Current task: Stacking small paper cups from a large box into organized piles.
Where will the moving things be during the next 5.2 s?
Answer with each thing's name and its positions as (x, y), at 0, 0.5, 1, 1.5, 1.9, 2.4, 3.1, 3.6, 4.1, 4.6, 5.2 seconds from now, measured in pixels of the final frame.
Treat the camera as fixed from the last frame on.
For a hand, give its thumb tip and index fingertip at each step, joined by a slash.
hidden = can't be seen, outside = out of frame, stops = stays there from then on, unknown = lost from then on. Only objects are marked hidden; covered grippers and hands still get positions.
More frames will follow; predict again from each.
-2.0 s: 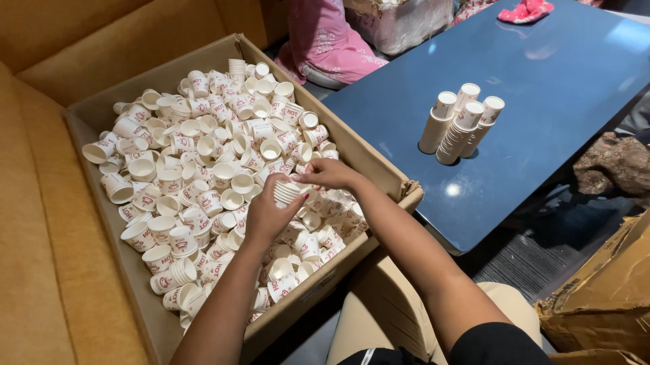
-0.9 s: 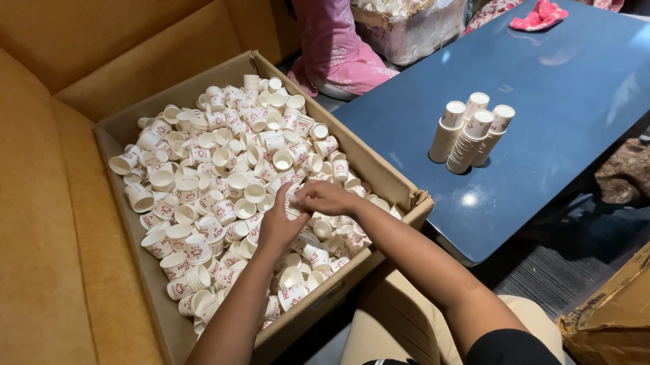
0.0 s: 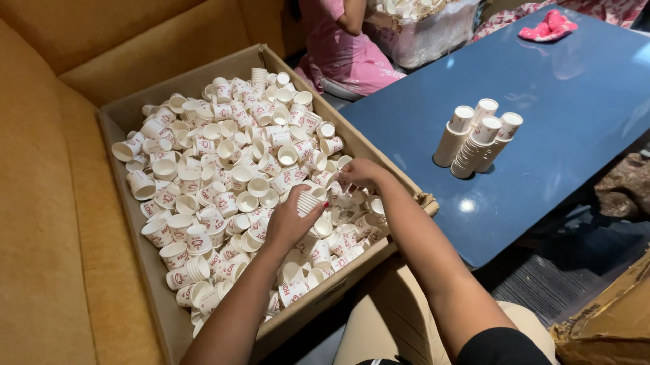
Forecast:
stack of white paper cups: (309, 201) (309, 202) (313, 205) (314, 206) (311, 206) (315, 203) (311, 203) (309, 200) (339, 236) (331, 218) (330, 216)
small white paper cup: (326, 130) (326, 130) (326, 130) (326, 130) (337, 150) hidden hidden hidden hidden hidden hidden
small white paper cup: hidden hidden hidden hidden (332, 132) (332, 132) (329, 138) (311, 181) hidden hidden hidden
left hand: (323, 207)/(307, 187) (323, 202)/(308, 185) (325, 206)/(311, 188) (329, 208)/(315, 189) (323, 207)/(304, 178) (330, 208)/(318, 185) (325, 206)/(305, 176) (324, 206)/(304, 177) (350, 244)/(343, 219) (340, 218)/(337, 189) (338, 217)/(333, 192)
right hand: (335, 178)/(345, 184) (320, 164)/(317, 170) (343, 172)/(341, 166) (347, 178)/(348, 171) (334, 150)/(337, 145) (312, 151)/(310, 140) (328, 150)/(335, 136) (303, 186)/(294, 170) (329, 188)/(323, 167) (322, 192)/(315, 173) (329, 181)/(321, 162)

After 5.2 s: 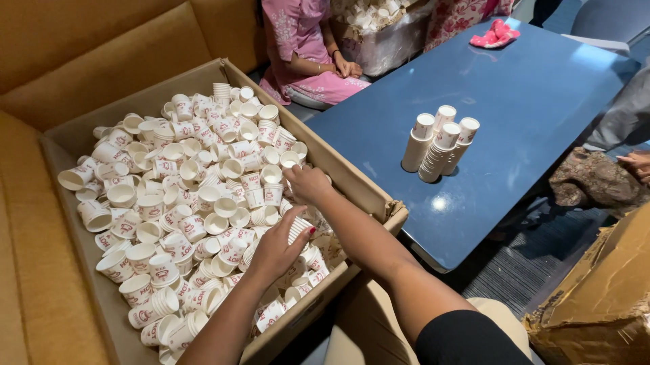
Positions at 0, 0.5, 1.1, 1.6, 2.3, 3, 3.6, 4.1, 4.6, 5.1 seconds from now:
stack of white paper cups: (300, 231) (302, 231) (290, 225) (281, 222) (267, 214) (290, 223) (289, 224) (289, 223) (287, 221) (282, 221)
left hand: (308, 231)/(301, 206) (312, 232)/(305, 206) (298, 224)/(292, 205) (291, 219)/(283, 202) (281, 212)/(252, 185) (300, 225)/(289, 207) (299, 225)/(290, 206) (299, 224)/(289, 206) (297, 222)/(286, 204) (292, 222)/(268, 192)
right hand: (298, 193)/(289, 174) (292, 185)/(287, 177) (321, 198)/(321, 189) (310, 187)/(309, 183) (268, 189)/(282, 192) (317, 201)/(311, 191) (305, 199)/(301, 170) (313, 204)/(317, 192) (318, 206)/(314, 198) (291, 193)/(297, 172)

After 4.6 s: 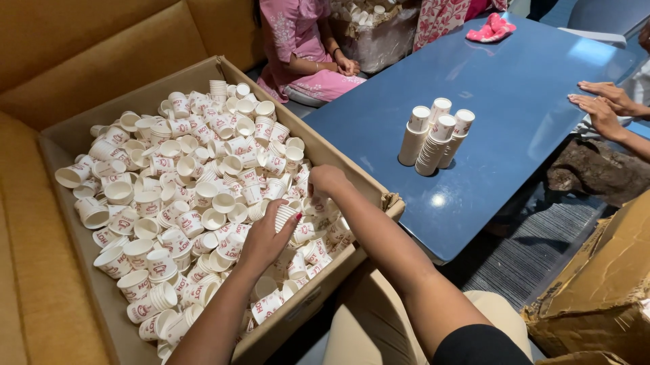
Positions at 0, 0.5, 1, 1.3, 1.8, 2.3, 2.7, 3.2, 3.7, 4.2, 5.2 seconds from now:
stack of white paper cups: (285, 218) (280, 218) (277, 214) (284, 213) (281, 215) (279, 214) (271, 209) (266, 205) (271, 207) stops
small white paper cup: hidden hidden hidden hidden hidden hidden hidden (300, 186) (288, 173) hidden hidden
left hand: (295, 218)/(284, 201) (290, 218)/(266, 190) (287, 211)/(276, 195) (293, 215)/(283, 195) (291, 216)/(277, 190) (291, 213)/(279, 184) (275, 207)/(265, 185) (273, 204)/(262, 182) (281, 208)/(260, 179) (289, 214)/(272, 184) (286, 212)/(269, 184)
right hand: (317, 204)/(313, 195) (289, 190)/(295, 169) (273, 180)/(271, 178) (308, 225)/(304, 207) (306, 201)/(285, 174) (279, 177)/(266, 160) (290, 204)/(290, 195) (303, 179)/(300, 176) (292, 168)/(281, 168) (304, 192)/(303, 178) (287, 162)/(298, 147)

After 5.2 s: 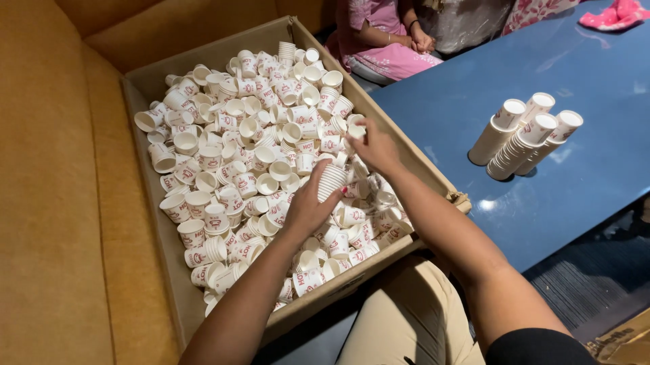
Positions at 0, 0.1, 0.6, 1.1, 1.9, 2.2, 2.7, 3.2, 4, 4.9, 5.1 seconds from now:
stack of white paper cups: (331, 182) (336, 184) (335, 184) (339, 185) (336, 187) (336, 185) (334, 180) (341, 183) (332, 177) (339, 180) (322, 170)
left hand: (341, 191)/(328, 159) (345, 194)/(334, 158) (343, 195)/(328, 158) (347, 197)/(334, 160) (344, 198)/(330, 162) (342, 198)/(326, 160) (344, 188)/(322, 150) (347, 195)/(337, 157) (344, 187)/(313, 150) (355, 195)/(339, 154) (334, 182)/(313, 145)
right hand: (347, 137)/(360, 123) (353, 171)/(373, 136) (358, 142)/(373, 116) (346, 148)/(354, 143) (370, 150)/(368, 140) (360, 139)/(357, 135) (337, 152)/(324, 148) (350, 151)/(356, 142) (322, 144)/(311, 142) (352, 161)/(357, 142) (348, 173)/(346, 150)

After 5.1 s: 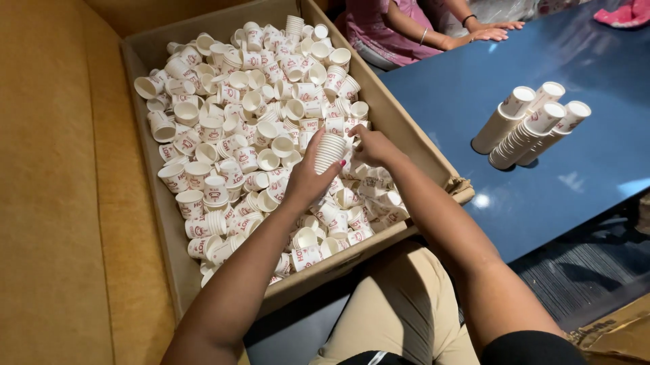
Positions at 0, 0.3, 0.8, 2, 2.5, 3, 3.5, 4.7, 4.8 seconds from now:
stack of white paper cups: (329, 153) (334, 156) (336, 156) (347, 162) (350, 168) (346, 158) (356, 166) (349, 164) (349, 165)
left hand: (341, 165)/(322, 127) (345, 167)/(323, 127) (347, 172)/(333, 131) (357, 176)/(343, 134) (357, 185)/(346, 145) (354, 174)/(342, 136) (361, 182)/(352, 141) (355, 179)/(343, 136) (356, 180)/(345, 138)
right hand: (352, 159)/(352, 136) (351, 148)/(361, 122) (349, 119)/(350, 106) (345, 192)/(336, 183) (366, 179)/(361, 153) (357, 116)/(348, 114) (353, 177)/(351, 165) (340, 146)/(337, 136) (343, 148)/(341, 140)

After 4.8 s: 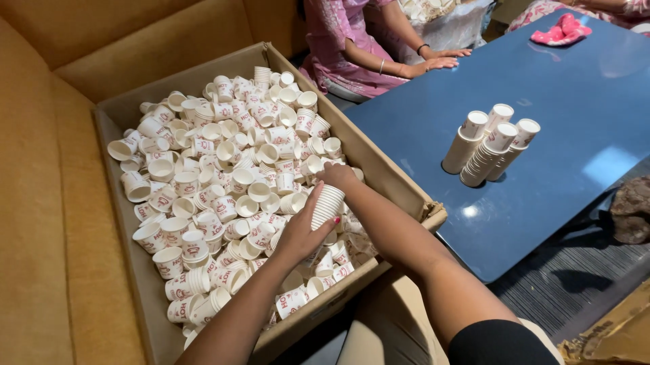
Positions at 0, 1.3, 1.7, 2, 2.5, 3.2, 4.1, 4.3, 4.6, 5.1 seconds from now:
stack of white paper cups: (326, 206) (332, 209) (332, 209) (308, 195) (315, 200) (329, 202) (312, 197) (312, 193) (313, 193) (321, 197)
left hand: (335, 220)/(319, 180) (341, 224)/(326, 183) (340, 224)/(326, 183) (317, 208)/(296, 170) (325, 210)/(303, 173) (339, 216)/(318, 175) (322, 213)/(302, 172) (321, 211)/(300, 172) (323, 207)/(301, 168) (331, 212)/(311, 170)
right hand: (321, 185)/(319, 177) (334, 183)/(335, 179) (338, 187)/(337, 175) (312, 154)/(325, 165) (316, 146)/(314, 163) (311, 192)/(315, 191) (310, 162)/(300, 157) (306, 163)/(297, 158) (323, 154)/(321, 150) (315, 208)/(301, 199)

